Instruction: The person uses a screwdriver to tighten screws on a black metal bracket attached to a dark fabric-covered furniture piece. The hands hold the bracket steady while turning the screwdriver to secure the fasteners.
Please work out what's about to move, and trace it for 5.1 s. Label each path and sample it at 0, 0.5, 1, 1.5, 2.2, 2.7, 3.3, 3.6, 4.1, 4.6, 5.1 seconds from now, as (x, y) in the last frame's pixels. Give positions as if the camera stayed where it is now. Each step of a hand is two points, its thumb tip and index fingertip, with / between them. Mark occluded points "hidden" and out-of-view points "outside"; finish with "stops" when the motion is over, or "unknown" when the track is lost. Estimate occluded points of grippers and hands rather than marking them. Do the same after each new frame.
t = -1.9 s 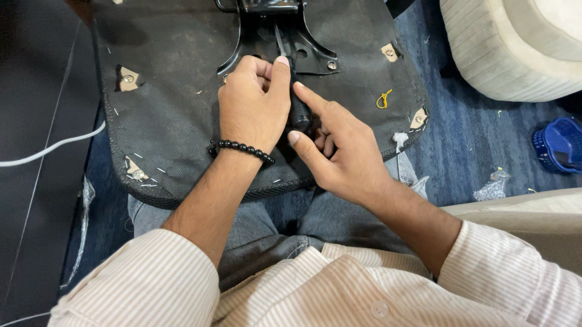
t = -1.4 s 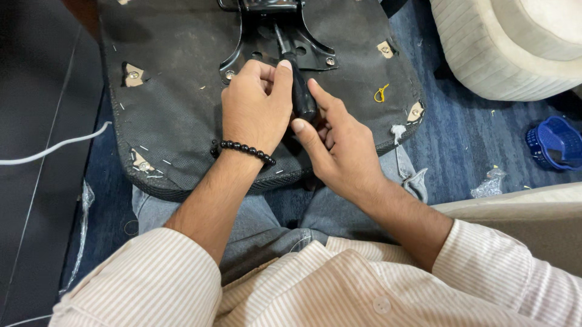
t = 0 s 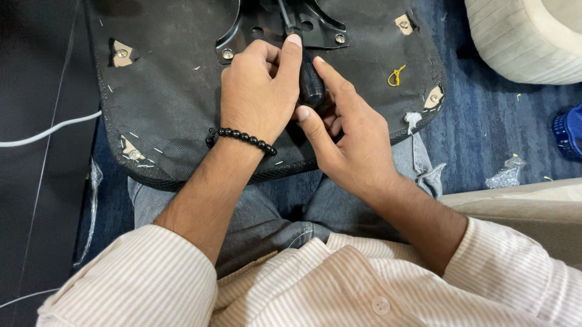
right hand: (302, 115)/(322, 59) (302, 112)/(336, 65) (298, 117)/(326, 71) (301, 114)/(327, 70) (303, 123)/(318, 64) (305, 122)/(325, 66) (305, 115)/(333, 53) (308, 114)/(323, 56) (309, 111)/(337, 59) (309, 116)/(329, 58) (307, 116)/(336, 55)

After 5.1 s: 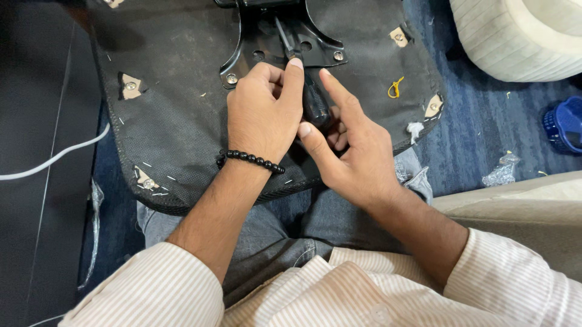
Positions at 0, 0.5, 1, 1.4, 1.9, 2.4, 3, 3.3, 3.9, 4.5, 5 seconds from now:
black-handled screwdriver: (306, 80) (302, 81) (302, 80) (299, 72) (305, 72) (337, 58) (318, 78) (314, 79) (297, 91) (313, 86) (322, 79)
left hand: (297, 60)/(290, 85) (294, 61)/(287, 85) (294, 62)/(288, 84) (280, 46)/(279, 70) (280, 46)/(272, 59) (282, 49)/(279, 68) (278, 54)/(270, 56) (265, 51)/(259, 52) (259, 48)/(250, 56) (217, 66)/(209, 51) (233, 70)/(231, 66)
right hand: (305, 135)/(330, 75) (302, 121)/(318, 113) (303, 135)/(298, 63) (308, 130)/(301, 80) (299, 126)/(303, 86) (340, 83)/(360, 42) (306, 118)/(319, 68) (306, 119)/(314, 66) (298, 133)/(303, 89) (308, 113)/(321, 79) (314, 108)/(336, 68)

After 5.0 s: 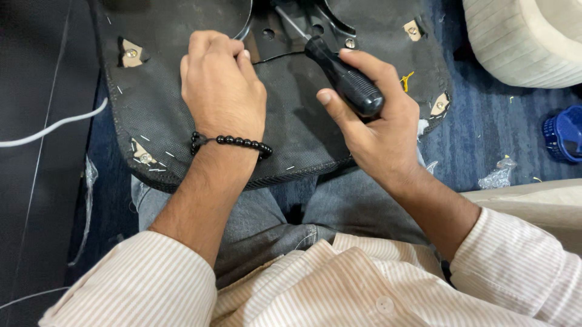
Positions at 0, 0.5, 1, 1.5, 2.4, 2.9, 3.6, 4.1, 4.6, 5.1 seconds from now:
black-handled screwdriver: (335, 68) (338, 54) outside outside outside outside outside outside outside outside
left hand: (243, 54)/(241, 50) (239, 57)/(238, 58) (245, 60)/(240, 56) (248, 60)/(242, 55) (247, 56)/(238, 59) (244, 53)/(237, 52) (246, 56)/(235, 60) (244, 54)/(237, 55) stops
right hand: (324, 97)/(349, 57) (350, 66)/(365, 43) outside outside (257, 7)/outside outside outside (240, 7)/outside (244, 2)/outside (268, 2)/outside

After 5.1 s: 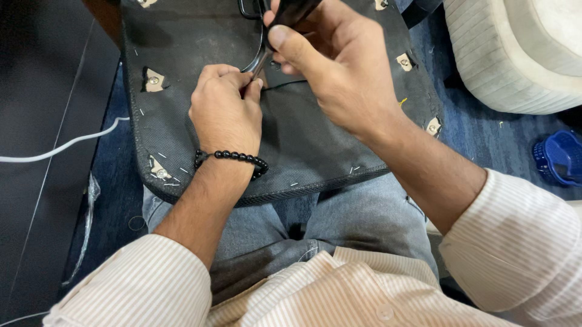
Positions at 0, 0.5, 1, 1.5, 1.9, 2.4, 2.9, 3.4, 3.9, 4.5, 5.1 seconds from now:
black-handled screwdriver: (284, 18) (284, 24) (312, 32) (282, 20) (268, 24) (246, 24) (277, 31) (267, 20) (281, 19) (274, 32) (266, 23)
right hand: (281, 40)/(277, 20) (282, 48)/(272, 12) (282, 44)/(282, 14) (254, 34)/(270, 15) (242, 53)/(260, 33) (253, 61)/(245, 25) (257, 65)/(259, 17) (248, 42)/(266, 15) (261, 34)/(275, 26) (276, 16)/(270, 0) (277, 37)/(287, 36)

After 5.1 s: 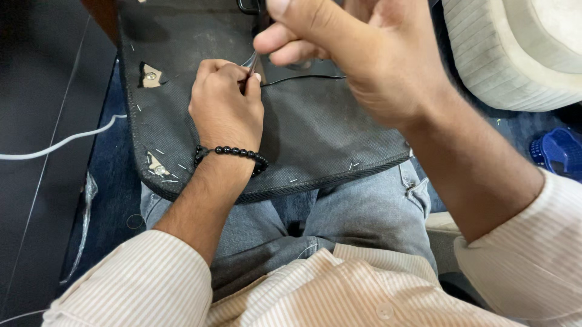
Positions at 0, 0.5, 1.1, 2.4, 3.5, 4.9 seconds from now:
black-handled screwdriver: (265, 18) (274, 38) (283, 27) (259, 39) (275, 31) (284, 24)
right hand: (276, 33)/(286, 32) (282, 7)/(269, 2) outside/(297, 19) (270, 19)/(278, 36) (294, 4)/(287, 22) outside

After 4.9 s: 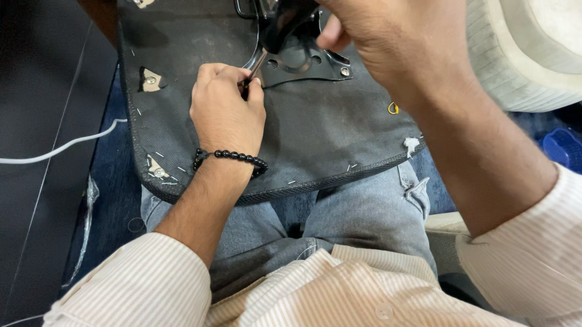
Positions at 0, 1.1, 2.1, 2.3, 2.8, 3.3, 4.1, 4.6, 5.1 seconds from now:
black-handled screwdriver: (283, 25) (295, 27) (340, 35) (386, 28) (426, 40) (415, 43) (408, 40) (405, 37) (404, 34)
left hand: (257, 80)/(249, 83) (255, 81)/(248, 83) (259, 82)/(245, 75) (253, 78)/(248, 83) (281, 84)/(267, 74) (347, 79)/(345, 60) (345, 72)/(344, 66) stops
right hand: outside (284, 44)/(280, 20) (376, 16)/(367, 16) (436, 9)/(424, 16) (457, 34)/(468, 26) (440, 28)/(441, 24) (427, 26)/(430, 17) (421, 20)/(432, 16) (422, 18)/(429, 9)

